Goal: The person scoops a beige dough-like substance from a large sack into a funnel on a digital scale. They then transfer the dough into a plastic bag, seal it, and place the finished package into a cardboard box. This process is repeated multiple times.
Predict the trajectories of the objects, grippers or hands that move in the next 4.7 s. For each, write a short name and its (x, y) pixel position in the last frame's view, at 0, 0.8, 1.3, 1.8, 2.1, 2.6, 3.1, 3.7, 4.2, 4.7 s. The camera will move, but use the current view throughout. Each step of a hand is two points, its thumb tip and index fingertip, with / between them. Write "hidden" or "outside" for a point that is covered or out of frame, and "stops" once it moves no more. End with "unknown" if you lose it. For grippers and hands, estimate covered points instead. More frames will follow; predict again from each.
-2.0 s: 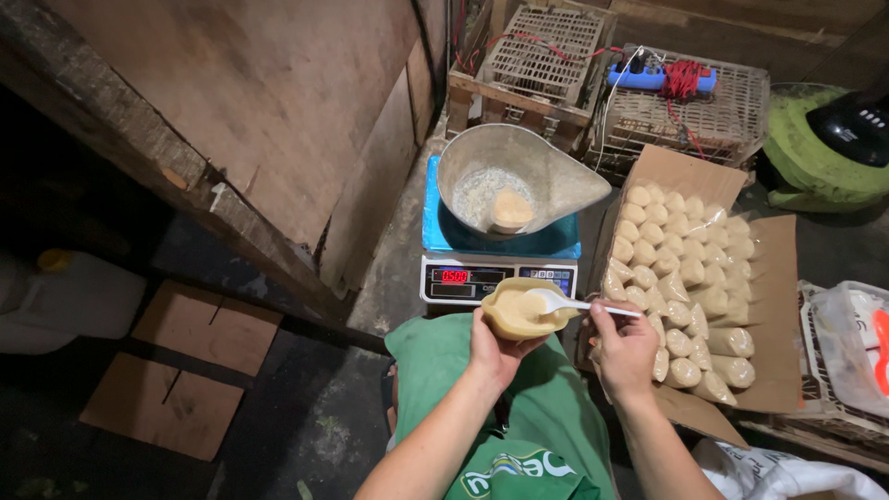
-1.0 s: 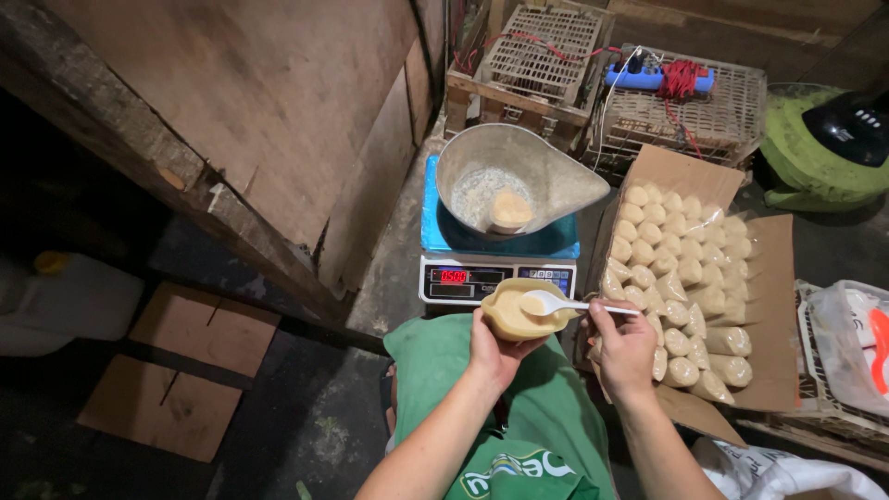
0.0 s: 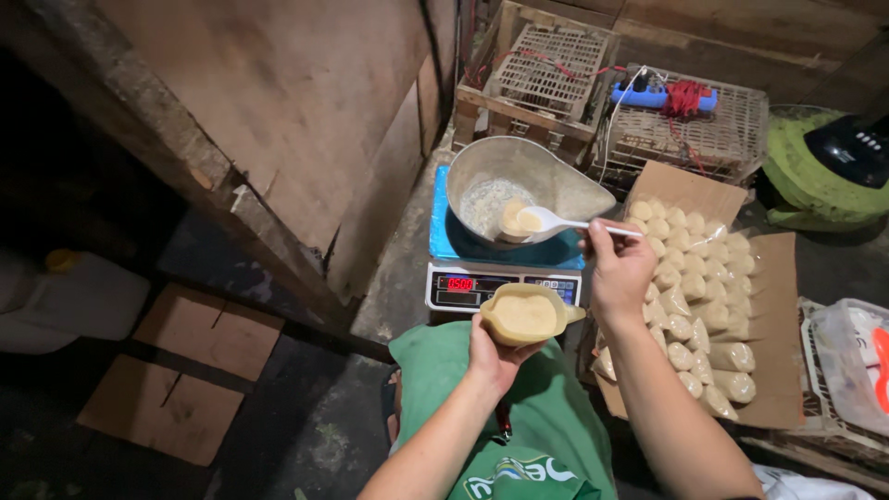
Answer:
yellow plastic scoop: (526, 314) (525, 319) (545, 359) (637, 360) (647, 349) (645, 348) (614, 351) (535, 313) (516, 295) (510, 296)
white plastic spoon: (567, 224) (582, 273) (573, 375) (652, 386) (650, 367) (650, 374) (633, 373) (567, 320) (574, 269) (539, 224)
left hand: (482, 310)/(517, 298) (483, 316)/(518, 305) (505, 340)/(545, 345) (560, 357)/(557, 357) (552, 362)/(545, 356) (543, 359)/(544, 355) (527, 338)/(534, 343) (499, 301)/(538, 294) (474, 288)/(512, 279) (467, 291)/(504, 280)
right hand: (595, 224)/(594, 225) (611, 275)/(608, 273) (586, 386)/(595, 367) (650, 394)/(639, 383) (651, 369)/(647, 363) (644, 372)/(642, 377) (641, 390)/(632, 387) (578, 333)/(581, 311) (586, 275)/(586, 265) (552, 225)/(555, 218)

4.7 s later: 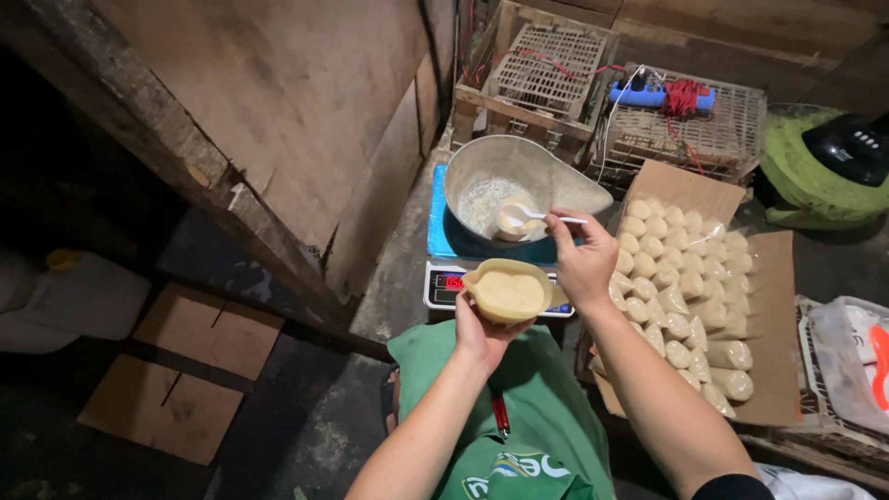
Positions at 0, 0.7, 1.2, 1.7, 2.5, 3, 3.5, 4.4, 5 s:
yellow plastic scoop: (510, 290) (513, 294) (534, 310) (568, 347) (653, 336) (649, 341) (642, 348) stops
white plastic spoon: (539, 217) (566, 220) (608, 305) (594, 367) (659, 352) (652, 361) (644, 364) stops
clear bag of beige filling: (513, 221) (513, 221) (513, 221) (513, 221) (513, 221) (513, 221) (513, 221) (511, 219) (465, 302)
left hand: (467, 285)/(504, 274) (469, 289)/(505, 279) (487, 304)/(523, 295) (521, 326)/(560, 333) (543, 349)/(544, 348) (543, 352)/(545, 351) (541, 353)/(543, 353) (493, 232)/(495, 222) (444, 286)/(429, 288)
right hand: (552, 218)/(555, 211) (597, 218)/(589, 221) (611, 319)/(608, 309) (591, 394)/(597, 371) (656, 356)/(640, 358) (652, 363)/(643, 373) (660, 371)/(645, 377) (533, 234)/(533, 219) (494, 286)/(515, 273)

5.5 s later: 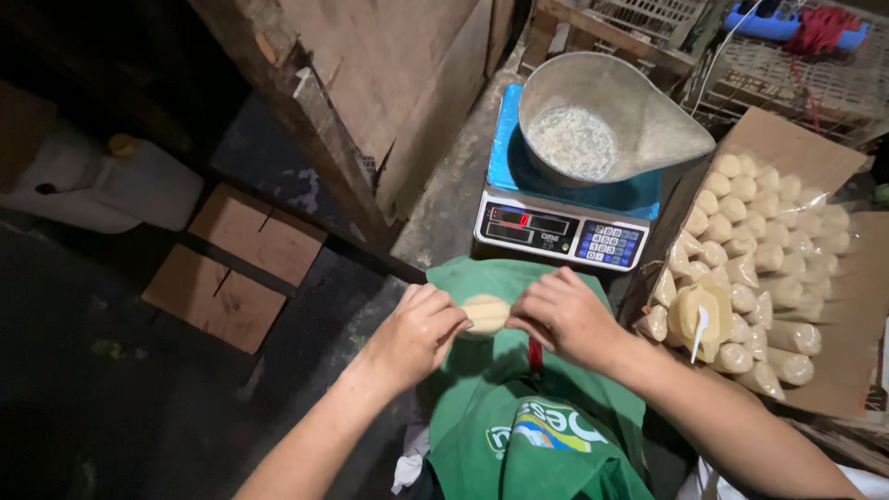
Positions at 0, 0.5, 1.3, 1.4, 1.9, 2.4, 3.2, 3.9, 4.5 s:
clear bag of beige filling: (485, 315) (493, 328) (493, 327) (493, 326) (488, 339) (493, 330) (501, 317) (512, 333) (492, 325)
left hand: (469, 331)/(463, 325) (487, 357)/(478, 303) (487, 340)/(490, 327) (484, 337)/(486, 329) (474, 342)/(494, 327) (485, 343)/(506, 329) (513, 331)/(492, 293) (533, 362)/(519, 312) (504, 340)/(503, 320)
right hand: (510, 328)/(521, 315) (515, 350)/(524, 339) (498, 341)/(499, 329) (501, 349)/(501, 317) (496, 349)/(478, 319) (484, 353)/(474, 331) (516, 314)/(509, 307) (525, 331)/(514, 323) (505, 323)/(514, 316)

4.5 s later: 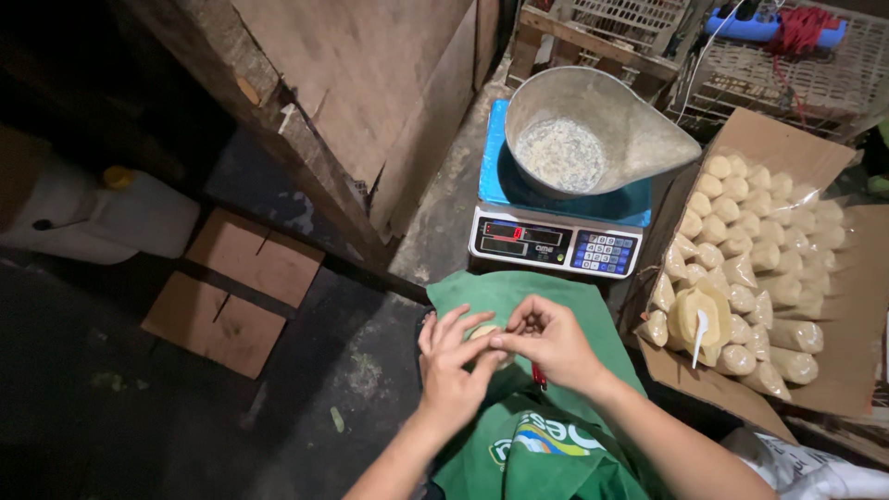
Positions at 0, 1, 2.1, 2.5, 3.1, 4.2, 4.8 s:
clear bag of beige filling: (488, 340) (516, 345) (493, 349) (494, 340) (498, 342) (496, 333) (505, 328)
red lighter: (538, 376) (538, 376) (538, 376) (529, 356) (534, 308) (470, 322) (532, 309)
left hand: (499, 356)/(498, 335) (441, 292)/(453, 290) (493, 345)/(495, 344) (495, 336)/(497, 334) (499, 339)/(503, 335) (508, 338)/(504, 324) (506, 333)/(502, 325)
right hand: (501, 338)/(509, 330) (566, 323)/(494, 348) (531, 377)/(539, 356) (535, 382)/(535, 353) (573, 298)/(565, 291) (516, 328)/(520, 322) (564, 322)/(545, 309)

